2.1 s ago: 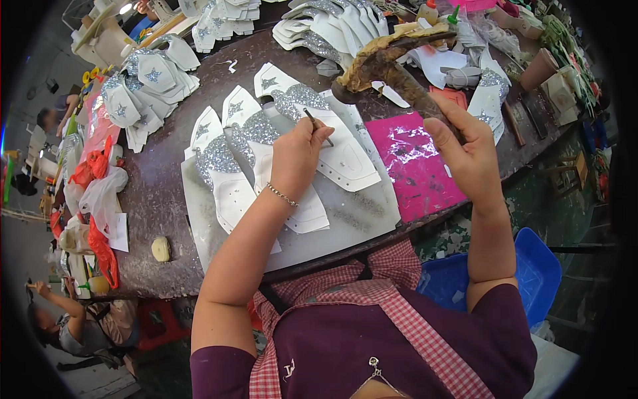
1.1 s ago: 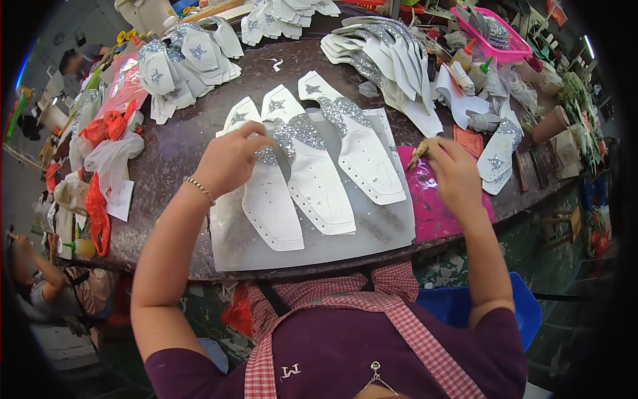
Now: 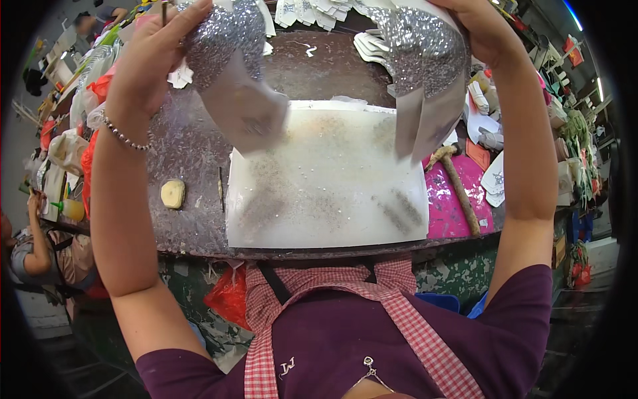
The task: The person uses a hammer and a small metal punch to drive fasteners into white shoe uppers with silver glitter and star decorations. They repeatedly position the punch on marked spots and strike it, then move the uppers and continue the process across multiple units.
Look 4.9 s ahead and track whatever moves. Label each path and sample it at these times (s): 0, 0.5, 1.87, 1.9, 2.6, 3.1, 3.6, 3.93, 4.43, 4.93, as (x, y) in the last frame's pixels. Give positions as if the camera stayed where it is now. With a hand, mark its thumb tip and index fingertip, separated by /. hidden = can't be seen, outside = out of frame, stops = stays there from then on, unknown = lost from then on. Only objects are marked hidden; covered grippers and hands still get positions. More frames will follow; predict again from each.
claw hammer with wrapped head: (454, 180) (454, 180) (446, 166) (447, 166) (405, 128) (250, 102) (317, 106) (253, 62) (321, 111) (283, 85)
thin metal punch: (164, 14) hidden (258, 135) (257, 135) (276, 131) (283, 133) (273, 137) (289, 136) (279, 141) (296, 142)
white shoe upper with glitter and star: (234, 75) (276, 149) stops
white shoe upper with glitter and star: (409, 85) (323, 156) (335, 149) stops
white shoe upper with glitter and star: (437, 70) (346, 152) (385, 150) stops
left hand: (208, 13)/(214, 19) (262, 106)/(246, 104) (265, 133)/(265, 134) (265, 133)/(265, 134) (283, 138)/(276, 139) (286, 136)/(279, 140) (284, 141)/(280, 144) (293, 144)/(287, 143) (288, 145)/(284, 147) (301, 151)/(291, 151)
right hand: (425, 1)/outside (349, 98)/(357, 111) (458, 180)/(467, 168) (457, 183)/(466, 172) (433, 166)/(426, 147) (357, 130)/(346, 99) (380, 150)/(376, 124) (386, 121)/(380, 83) (387, 150)/(385, 123) (381, 143)/(374, 103)

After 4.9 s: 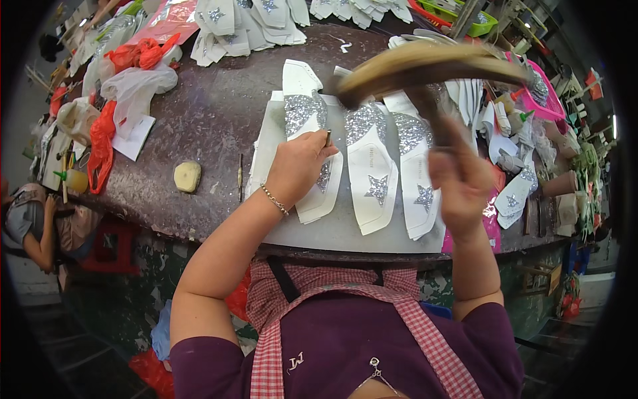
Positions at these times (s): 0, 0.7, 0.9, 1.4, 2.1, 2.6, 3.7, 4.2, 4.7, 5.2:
claw hammer with wrapped head: (431, 108) (459, 154) (455, 150) (428, 126) (467, 136) (432, 133) (557, 152) (491, 167) (482, 183) (486, 185)
thin metal punch: (328, 139) (356, 135) (358, 137) (374, 138) (363, 141) (378, 149) (385, 147) (361, 130) (374, 137) (404, 138)
left hand: (332, 149)/(322, 147) (365, 143)/(359, 144) (365, 145)/(360, 145) (375, 146)/(368, 143) (374, 148)/(365, 151) (381, 154)/(373, 149) (386, 161)/(379, 157) (375, 143)/(374, 148) (388, 144)/(386, 141) (413, 148)/(408, 148)
right hand: (424, 157)/(424, 117) (463, 191)/(465, 167) (459, 187)/(461, 162) (453, 168)/(455, 141) (474, 177)/(477, 150) (456, 175)/(458, 148) (539, 181)/(523, 166) (488, 201)/(494, 178) (481, 214)/(486, 191) (485, 215)/(487, 197)

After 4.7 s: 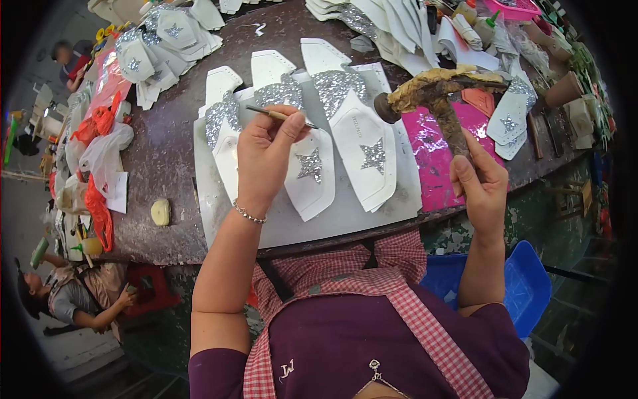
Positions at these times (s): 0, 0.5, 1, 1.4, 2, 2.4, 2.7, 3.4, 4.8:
claw hammer with wrapped head: (446, 118) (456, 118) (463, 85) (420, 77) (451, 104) (496, 90) (462, 98) (545, 97) (407, 105)
thin metal punch: (281, 117) (334, 99) (350, 99) (356, 102) (354, 105) (372, 107) (348, 100) (384, 112) (186, 184)
left hand: (300, 118)/(300, 114) (349, 106)/(345, 107) (359, 110)/(351, 110) (361, 110)/(351, 112) (367, 114)/(354, 116) (379, 118)/(364, 119) (366, 108)/(358, 114) (386, 124)/(376, 122) (179, 182)/(177, 184)
right hand: (455, 159)/(457, 127) (465, 159)/(466, 133) (473, 134)/(473, 101) (458, 124)/(456, 85) (463, 144)/(464, 113) (494, 134)/(494, 96) (478, 143)/(479, 113) (529, 138)/(525, 101) (419, 147)/(414, 112)

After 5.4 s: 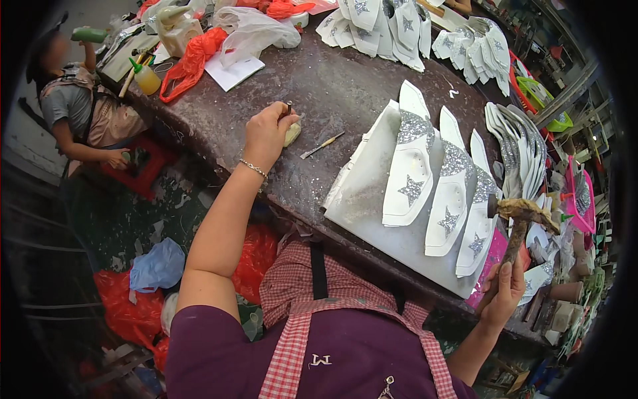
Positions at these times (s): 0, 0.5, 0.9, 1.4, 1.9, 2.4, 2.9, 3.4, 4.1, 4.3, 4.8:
claw hammer with wrapped head: (516, 237) (510, 253) (505, 255) (499, 245) (549, 201) (505, 197) (489, 212) (497, 199) (494, 211) (493, 220) (500, 208)
thicker dark metal punch: (289, 109) (278, 104) (428, 154) (425, 159) (439, 164) (427, 153) (422, 163) (434, 174) (423, 160) (419, 166) (425, 171)
left hand: (293, 114)/(287, 114) (290, 108)/(290, 108) (432, 163)/(429, 161) (430, 169)/(423, 167) (436, 174)/(428, 170) (434, 169)/(426, 167) (427, 171)/(421, 169) (432, 184)/(427, 178) (431, 171)/(421, 171) (423, 176)/(417, 176) (425, 179)/(422, 176)
right hand: (508, 263)/(513, 244) (499, 276)/(507, 255) (496, 279)/(502, 260) (492, 272)/(497, 253) (538, 236)/(544, 210) (500, 234)/(509, 212) (486, 243)/(491, 224) (496, 234)/(500, 213) (492, 245)/(501, 225) (488, 252)/(494, 234) (495, 241)/(500, 220)

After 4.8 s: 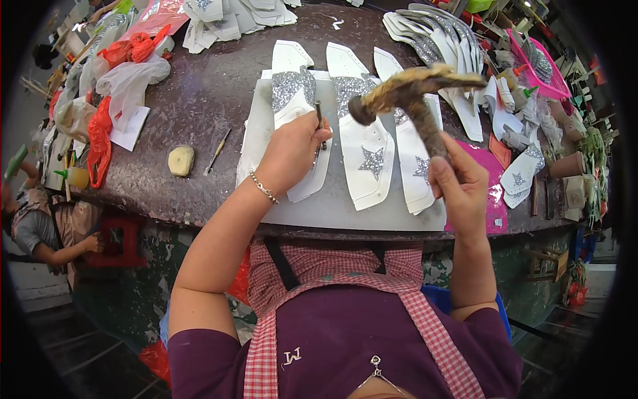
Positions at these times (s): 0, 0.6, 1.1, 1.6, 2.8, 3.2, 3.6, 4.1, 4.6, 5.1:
claw hammer with wrapped head: (423, 120) (425, 116) (425, 142) (563, 141) (474, 119) (416, 127) (422, 144) (429, 135) (483, 176) (483, 178)
thicker dark metal punch: (320, 123) (309, 120) (305, 138) (326, 138) (317, 149) (295, 144) (302, 159) (324, 163) (314, 144) (375, 121)
left hand: (324, 130)/(321, 129) (321, 131)/(314, 134) (319, 144)/(309, 150) (331, 151)/(319, 148) (321, 160)/(316, 156) (314, 151)/(306, 151) (314, 165)/(307, 164) (324, 175)/(314, 170) (329, 146)/(325, 149) (383, 125)/(376, 125)
right hand: (433, 162)/(433, 133) (439, 159)/(439, 130) (435, 182)/(436, 155) (560, 163)/(531, 109) (475, 173)/(466, 133) (431, 173)/(433, 136) (433, 187)/(433, 158) (432, 188)/(428, 152) (483, 202)/(484, 179) (482, 205)/(481, 184)

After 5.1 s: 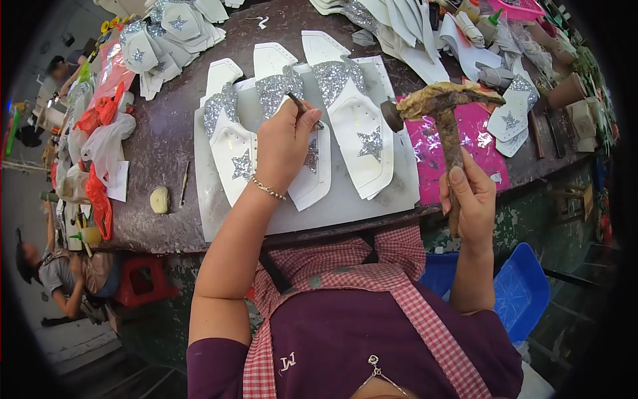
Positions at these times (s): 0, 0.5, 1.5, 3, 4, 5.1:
claw hammer with wrapped head: (448, 135) (558, 95) (440, 89) (457, 88) (531, 92) (569, 170)
thicker dark metal punch: (305, 111) (329, 103) (310, 114) (315, 124) (322, 135) (334, 152)
left hand: (313, 112)/(309, 114) (332, 115)/(324, 114) (317, 120)/(312, 122) (325, 137)/(317, 134) (329, 151)/(317, 149) (336, 168)/(326, 164)
right hand: (453, 169)/(449, 141) (569, 115)/(535, 83) (446, 136)/(442, 100) (465, 134)/(459, 94) (524, 145)/(507, 90) (547, 180)/(545, 98)

